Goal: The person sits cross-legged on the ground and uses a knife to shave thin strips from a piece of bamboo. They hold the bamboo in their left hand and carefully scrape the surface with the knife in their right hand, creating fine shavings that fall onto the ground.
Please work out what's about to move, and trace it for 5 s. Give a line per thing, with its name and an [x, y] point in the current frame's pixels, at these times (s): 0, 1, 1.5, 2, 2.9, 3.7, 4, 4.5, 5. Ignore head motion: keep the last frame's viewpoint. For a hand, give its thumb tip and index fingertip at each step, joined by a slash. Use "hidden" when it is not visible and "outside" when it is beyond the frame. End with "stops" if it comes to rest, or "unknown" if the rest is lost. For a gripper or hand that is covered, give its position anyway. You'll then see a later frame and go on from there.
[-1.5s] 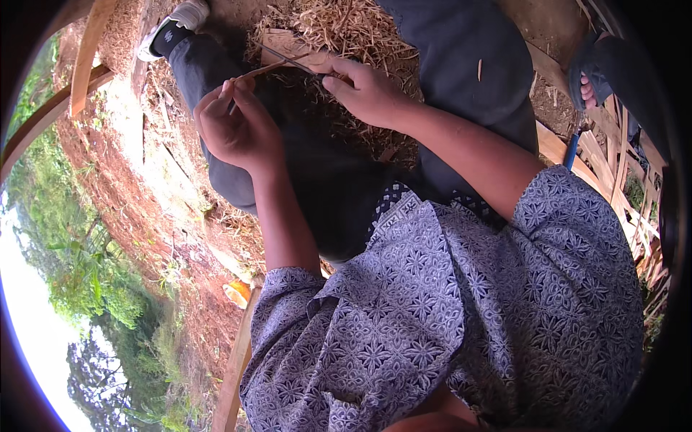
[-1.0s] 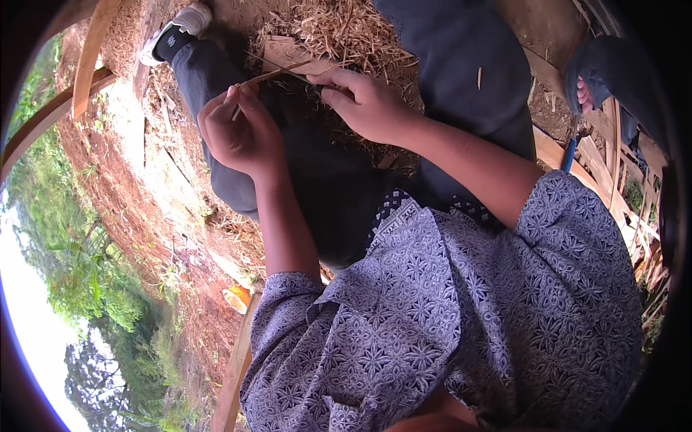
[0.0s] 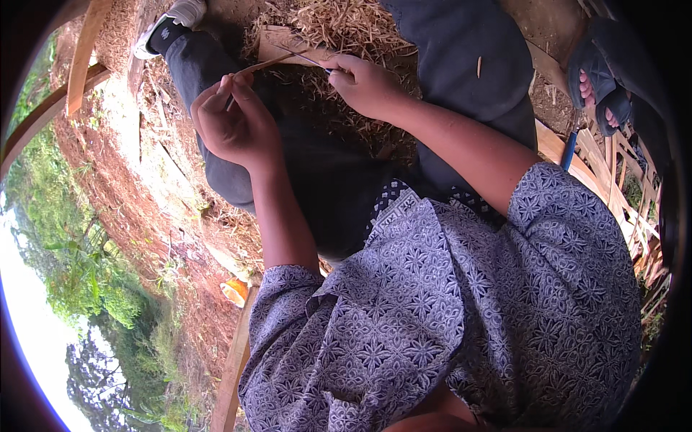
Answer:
curved knife with wooden handle: [325, 70] [310, 72] [318, 74] [299, 75] [321, 75] [322, 73] [308, 72] [323, 75] [304, 73]
right hand: [328, 74]/[322, 62] [321, 84]/[311, 69] [327, 83]/[320, 69] [315, 89]/[305, 72] [329, 84]/[321, 70] [330, 82]/[325, 70] [323, 81]/[313, 69] [323, 87]/[313, 72] [320, 83]/[308, 68]

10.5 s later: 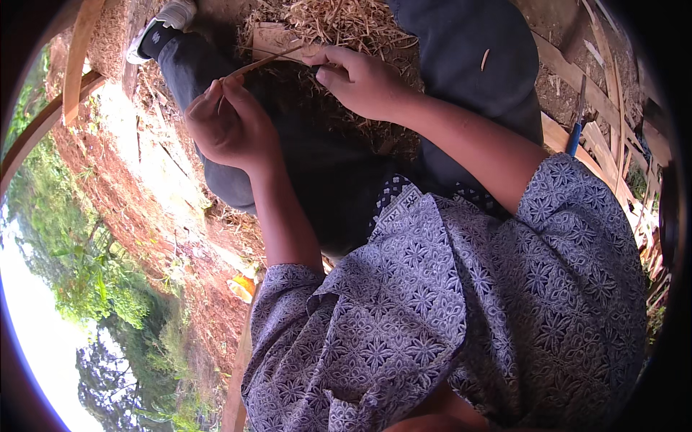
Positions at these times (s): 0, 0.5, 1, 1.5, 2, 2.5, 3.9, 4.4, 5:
curved knife with wooden handle: [308, 67] [297, 63] [303, 61] [300, 63] [301, 63] [312, 62] [305, 68] [329, 57] [327, 60]
right hand: [321, 69]/[313, 57] [304, 72]/[301, 58] [304, 68]/[306, 59] [305, 70]/[305, 60] [307, 73]/[308, 65] [310, 67]/[311, 60] [309, 72]/[311, 63] [328, 65]/[333, 60] [324, 67]/[327, 62]

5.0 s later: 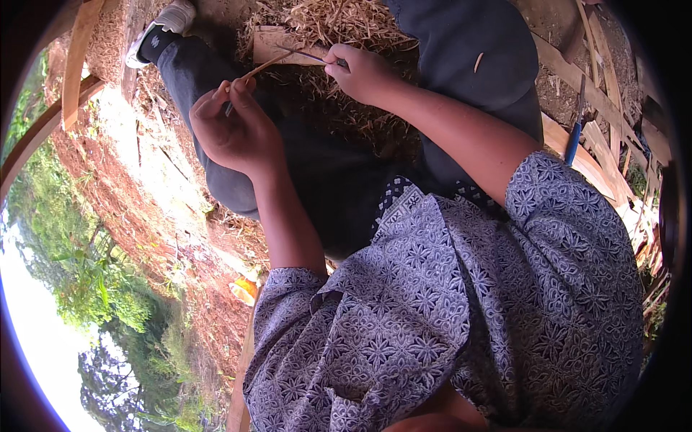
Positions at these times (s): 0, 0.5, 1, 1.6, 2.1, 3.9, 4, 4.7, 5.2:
thin bamboo strip: [267, 65] [267, 63] [271, 67] [271, 66] [270, 68] [263, 79] [263, 79] [260, 77] [287, 115]
curved knife with wooden handle: [327, 63] [314, 61] [318, 68] [311, 65] [319, 69] [298, 74] [300, 73] [306, 64] [328, 39]
left hand: [237, 82]/[227, 85] [241, 83]/[230, 85] [239, 84]/[230, 86] [246, 80]/[237, 84] [245, 79]/[236, 81] [246, 90]/[243, 85] [247, 91]/[243, 85] [245, 88]/[237, 85] [177, 147]/[177, 130]
right hand: [324, 70]/[327, 65] [311, 66]/[314, 57] [321, 72]/[324, 67] [317, 72]/[319, 64] [323, 72]/[328, 67] [304, 79]/[299, 66] [306, 77]/[301, 66] [308, 65]/[305, 59] [309, 68]/[324, 66]

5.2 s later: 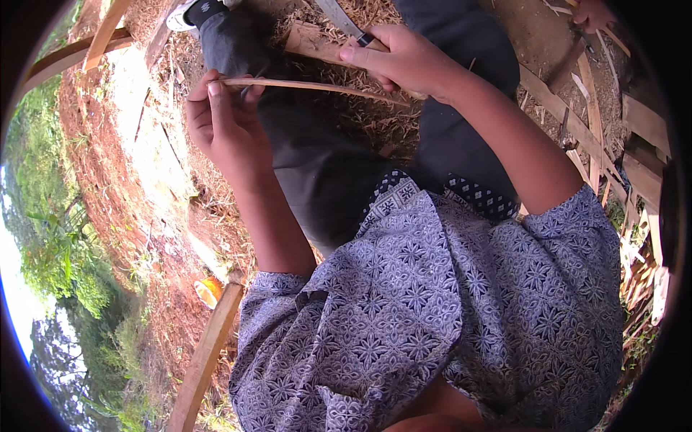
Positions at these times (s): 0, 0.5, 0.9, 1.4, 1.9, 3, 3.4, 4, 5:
thin bamboo strip: [314, 86] [312, 128] [326, 146] [305, 130] [301, 135] [303, 148] [315, 156] [353, 71] [311, 44]
curved knife with wooden handle: [361, 37] [395, 90] [401, 128] [422, 104] [411, 97] [428, 132] [420, 159] [408, 94] [405, 92]
left hand: [212, 85]/[215, 72] [184, 122]/[189, 103] [192, 125]/[197, 104] [184, 141]/[192, 136] [205, 154]/[210, 149] [200, 146]/[209, 153] [211, 128]/[212, 140] [358, 112]/[340, 87] [303, 47]/[291, 42]
right hand: [343, 53]/[351, 60] [371, 149]/[372, 135] [371, 165]/[383, 160] [395, 124]/[382, 120] [387, 127]/[397, 119] [405, 161]/[417, 160] [405, 193]/[422, 179] [380, 109]/[396, 114] [397, 90]/[390, 107]

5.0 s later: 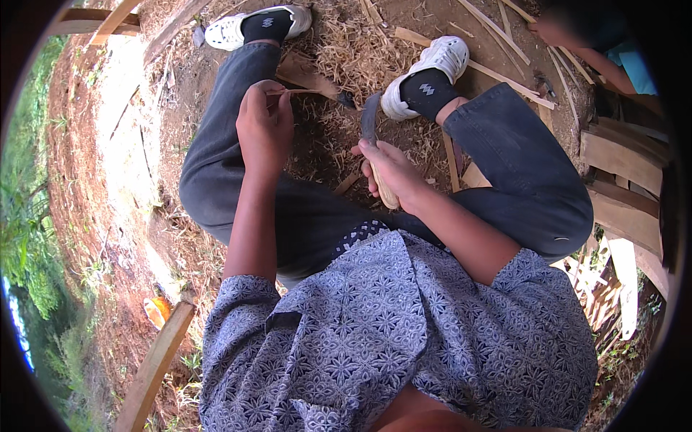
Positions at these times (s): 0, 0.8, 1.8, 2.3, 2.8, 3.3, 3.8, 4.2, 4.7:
thin bamboo strip: [294, 92] [297, 87] [298, 91] [293, 88] [305, 93] [310, 93] stops
curved knife with wooden handle: [370, 143] [372, 135] [329, 107] [320, 118] [329, 113] [322, 112] [321, 113] [339, 114] [323, 112]
left hand: [287, 94]/[277, 87] [271, 88]/[271, 71] [282, 96]/[276, 95] [275, 93]/[268, 94] [295, 99]/[288, 102] [300, 101]/[294, 105] [300, 100]/[294, 104] [302, 100]/[296, 105] [301, 99]/[292, 100]
right hand: [363, 141]/[355, 156] [366, 143]/[369, 122] [325, 119]/[322, 96] [325, 126]/[319, 117] [329, 120]/[327, 116] [329, 115]/[321, 112] [332, 117]/[326, 113] [338, 119]/[334, 114] [332, 117]/[327, 111]

